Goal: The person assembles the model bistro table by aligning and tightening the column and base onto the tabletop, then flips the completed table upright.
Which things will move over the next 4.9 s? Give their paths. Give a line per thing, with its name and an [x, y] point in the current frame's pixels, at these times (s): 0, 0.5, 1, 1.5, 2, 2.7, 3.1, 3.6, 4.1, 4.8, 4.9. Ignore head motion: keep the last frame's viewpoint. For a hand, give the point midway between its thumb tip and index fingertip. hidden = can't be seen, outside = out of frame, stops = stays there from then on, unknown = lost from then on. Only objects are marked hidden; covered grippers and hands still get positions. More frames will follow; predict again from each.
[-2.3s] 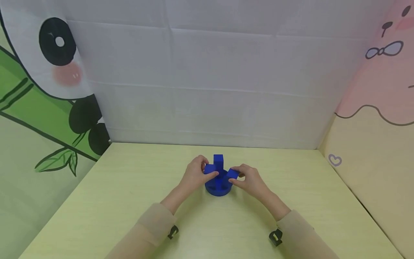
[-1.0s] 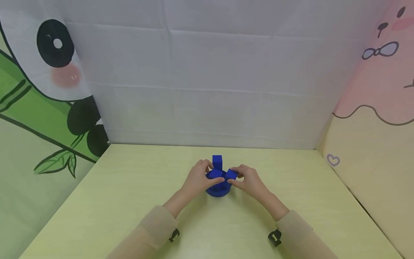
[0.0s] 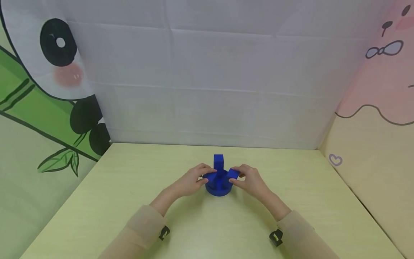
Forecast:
round blue model tabletop with legs: [219, 183] [219, 183] [221, 184] [219, 184] [220, 184] [223, 183] [224, 183] [224, 183] [225, 183] [228, 174] [228, 174]
blue block-shaped table leg: [210, 177] [209, 177] [210, 176] [208, 174] [209, 172] [215, 170] [217, 170] [218, 169] [219, 171] [224, 165] [224, 166]
left hand: [207, 175] [208, 174] [206, 174] [205, 171] [207, 168] [213, 167] [213, 166] [214, 167] [216, 168] [222, 162] [222, 162]
right hand: [225, 175] [224, 175] [226, 175] [225, 175] [226, 175] [228, 174] [229, 174] [230, 174] [230, 174] [233, 165] [233, 165]

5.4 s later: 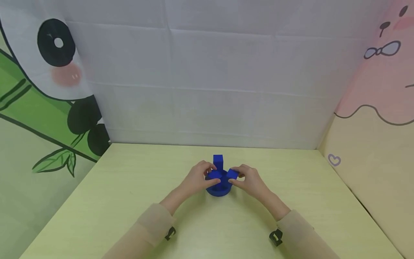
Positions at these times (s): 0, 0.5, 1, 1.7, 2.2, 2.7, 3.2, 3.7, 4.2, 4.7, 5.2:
blue block-shaped table leg: [213, 177] [210, 178] [206, 183] [205, 182] [206, 182] [212, 172] [213, 165] [214, 163] [221, 156] [221, 158] hidden
left hand: [212, 175] [207, 176] [204, 182] [201, 181] [202, 180] [209, 170] [211, 158] [210, 155] [207, 162] [209, 185] [207, 178]

